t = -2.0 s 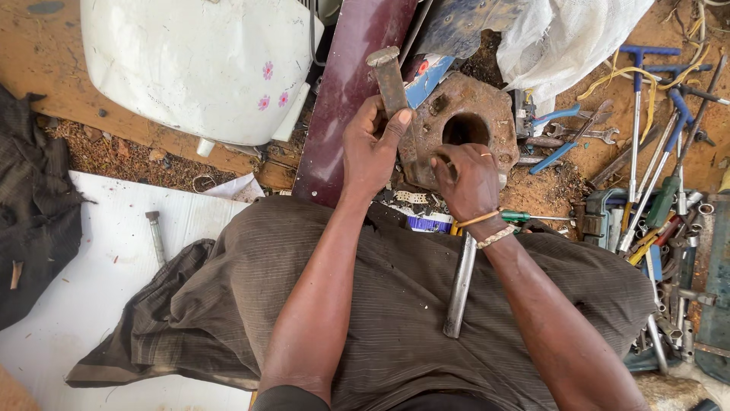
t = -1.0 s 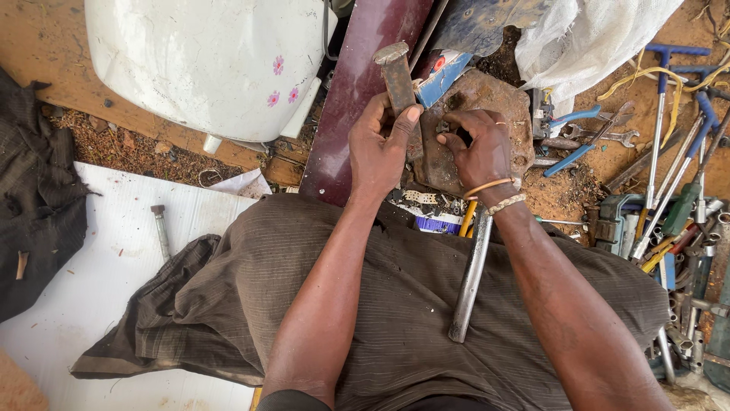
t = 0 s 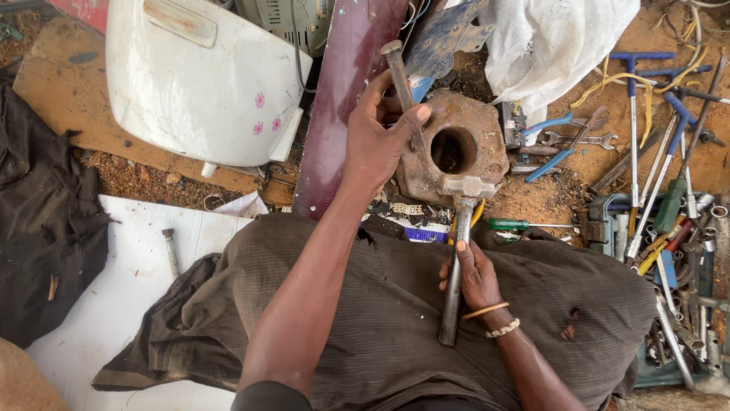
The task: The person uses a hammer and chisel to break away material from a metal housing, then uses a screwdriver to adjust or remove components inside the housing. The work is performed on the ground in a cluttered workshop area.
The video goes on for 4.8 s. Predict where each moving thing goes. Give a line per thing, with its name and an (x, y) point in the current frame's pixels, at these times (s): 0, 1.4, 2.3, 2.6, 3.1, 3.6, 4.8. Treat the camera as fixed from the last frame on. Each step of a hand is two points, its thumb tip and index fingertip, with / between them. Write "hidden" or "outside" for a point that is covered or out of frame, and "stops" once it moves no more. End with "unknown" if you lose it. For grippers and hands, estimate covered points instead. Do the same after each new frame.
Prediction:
steel chisel with mushroomed head: (407, 102) (378, 63) (368, 75) (375, 81) (372, 95) (371, 106) (315, 113)
metal-handled hammer: (459, 257) (412, 202) (419, 220) (419, 217) (418, 225) (428, 233) (445, 146)
left hand: (424, 115)/(400, 81) (398, 74)/(384, 35) (385, 84)/(373, 45) (392, 91)/(379, 47) (388, 106)/(376, 65) (385, 119)/(376, 83) (329, 123)/(318, 84)
right hand: (457, 229)/(445, 222) (396, 156)/(387, 164) (396, 171)/(387, 178) (391, 166)/(383, 175) (383, 172)/(377, 180) (392, 187)/(391, 187) (354, 169)/(365, 132)

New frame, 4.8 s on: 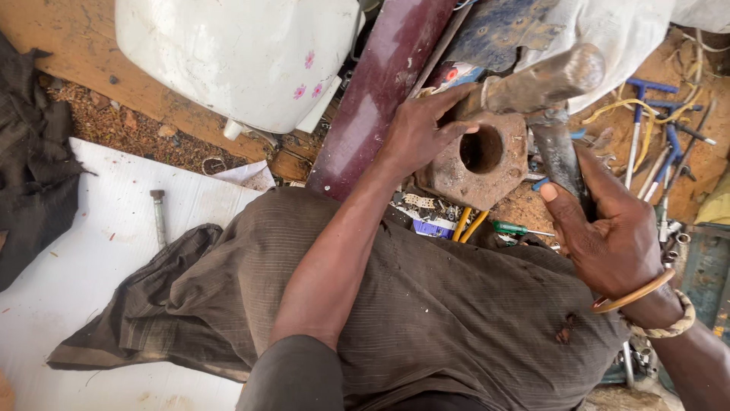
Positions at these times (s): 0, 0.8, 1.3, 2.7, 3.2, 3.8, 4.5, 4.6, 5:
steel chisel with mushroomed head: (467, 106) (467, 55) (445, 26) (442, 34) (454, 40) (497, 64) (553, 79) (561, 76) (575, 77)
metal-handled hammer: (561, 166) (490, 242) (490, 242) (490, 242) (490, 242) (499, 238) (524, 242) (528, 242) (535, 239)
left hand: (487, 123)/(483, 69) (487, 67)/(463, 22) (469, 36)/outside (466, 43)/outside (473, 53)/(460, 6) (509, 85)/(507, 37) (571, 92)/(572, 53) (580, 90)/(580, 54) (596, 91)/(593, 57)
right hand: (548, 197)/(566, 149) (488, 134)/(505, 115) (446, 73)/(441, 61) (437, 90)/(435, 79) (430, 98)/(436, 81) (468, 189)/(521, 148) (537, 205)/(573, 167) (543, 203)/(577, 166) (555, 199)/(593, 162)

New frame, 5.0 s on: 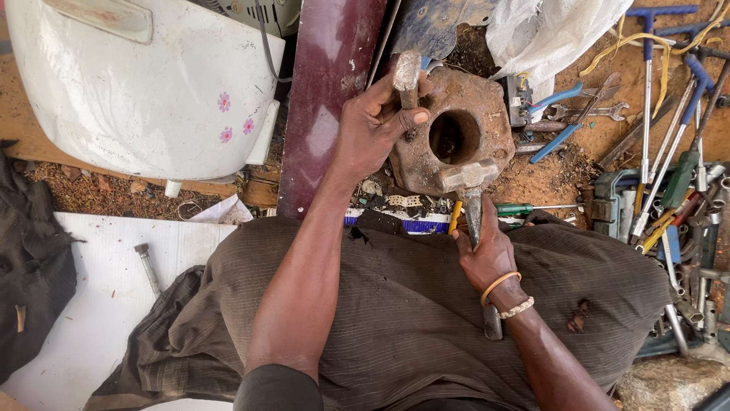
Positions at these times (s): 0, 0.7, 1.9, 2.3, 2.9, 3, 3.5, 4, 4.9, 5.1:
steel chisel with mushroomed head: (408, 98) (426, 106) (309, 68) (297, 60) (285, 63) (291, 67) (357, 111) (408, 101) stops
small metal nut: (409, 135) (409, 135) (409, 135) (399, 133) (394, 132) (393, 133) hidden hidden hidden hidden
left hand: (433, 111)/(427, 67) (437, 128)/(433, 73) (327, 76)/(320, 37) (311, 57)/(307, 17) (304, 73)/(297, 28) (309, 76)/(302, 30) (383, 136)/(362, 79) (412, 124)/(401, 95) (415, 117)/(401, 94) (410, 123)/(403, 89)
right hand: (452, 226)/(488, 175) (466, 223)/(459, 222) (424, 219)/(414, 213) (366, 133)/(352, 114) (337, 143)/(333, 112) (333, 139)/(329, 106) (383, 136)/(381, 122) (403, 128)/(407, 117) (405, 125)/(400, 118) (415, 153)/(428, 123)

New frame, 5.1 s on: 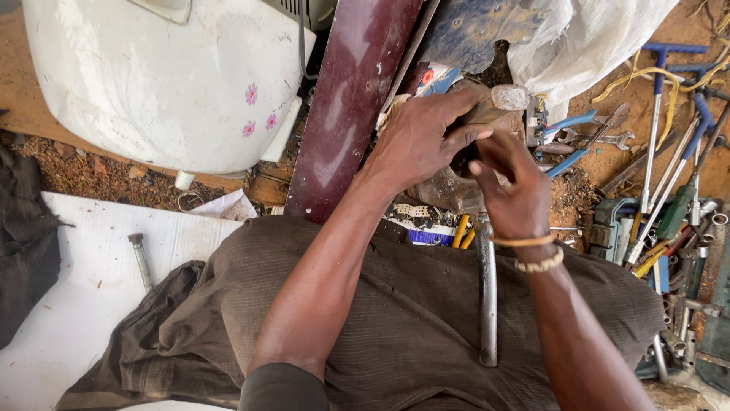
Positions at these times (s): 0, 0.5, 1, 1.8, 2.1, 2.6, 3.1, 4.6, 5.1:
steel chisel with mushroomed head: (485, 112) (499, 152) (524, 168) (537, 154) (526, 156) (525, 156) (534, 160) (537, 153) (559, 148)
metal-handled hammer: (488, 279) (509, 286) (604, 218) outside (622, 230) outside outside hidden (689, 217)
left hand: (485, 135)/(478, 96) (508, 179)/(501, 130) (525, 194)/(517, 149) (544, 181)/(532, 137) (539, 183)/(530, 137) (536, 180)/(524, 163) (542, 182)/(536, 143) (547, 173)/(539, 133) (562, 168)/(554, 134)
right hand: (476, 166)/(495, 136) (519, 297)/(502, 283) (644, 296)/(673, 227) outside (695, 307)/outside outside outside unknown

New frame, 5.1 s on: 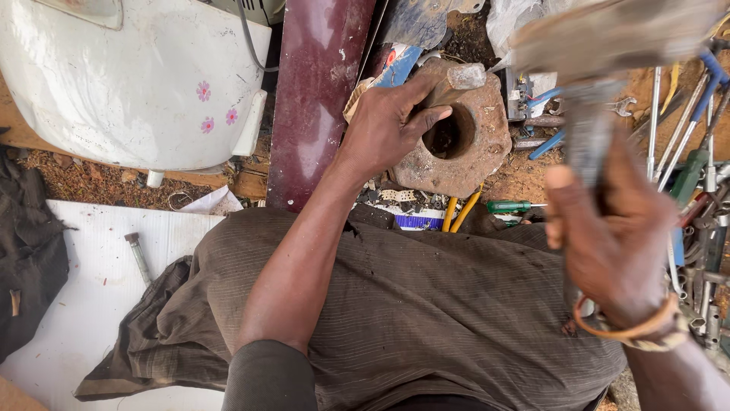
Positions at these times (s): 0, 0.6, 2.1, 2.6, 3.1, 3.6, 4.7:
steel chisel with mushroomed head: (443, 94) (432, 85) (462, 87) (455, 97) (382, 63) (308, 49) (317, 56)
metal-handled hammer: (586, 154) (701, 280) outside (621, 161) (488, 249) (484, 273) (484, 273)
small metal nut: hidden hidden hidden hidden (401, 124) (343, 110) (332, 116)
left hand: (447, 114)/(437, 81) (443, 105)/(433, 71) (472, 109)/(460, 72) (465, 115)/(454, 89) (398, 72)/(395, 50) (322, 52)/(321, 30) (324, 68)/(322, 42)
right hand: (580, 180)/(581, 157) (723, 212)/(703, 202) outside (624, 159)/(629, 105) (481, 229)/(480, 201) (356, 123)/(358, 103) (348, 127)/(356, 108)

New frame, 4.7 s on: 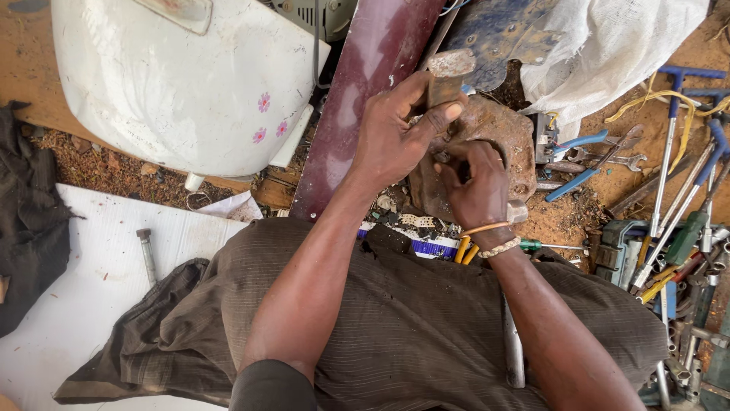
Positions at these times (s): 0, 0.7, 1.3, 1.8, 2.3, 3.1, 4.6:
steel chisel with mushroomed head: (444, 98) (436, 114) (441, 116) (459, 134) (444, 154) (430, 163) (456, 163)
metal-handled hammer: (509, 308) (509, 308) (509, 308) (509, 308) (509, 308) (509, 308) (545, 279)
small metal nut: (441, 156) (423, 168) hidden hidden hidden hidden (452, 227)
left hand: (450, 111)/(450, 86) (449, 131)/(443, 98) (455, 133)/(446, 93) (468, 151)/(462, 114) (456, 180)/(449, 123) (448, 181)/(451, 123) (477, 192)/(468, 141)
right hand: (437, 164)/(450, 147) (421, 169)/(429, 153) (423, 168)/(430, 151) (428, 169)/(442, 156) (429, 179)/(436, 178) (402, 178)/(411, 196) (558, 344)/(565, 292)

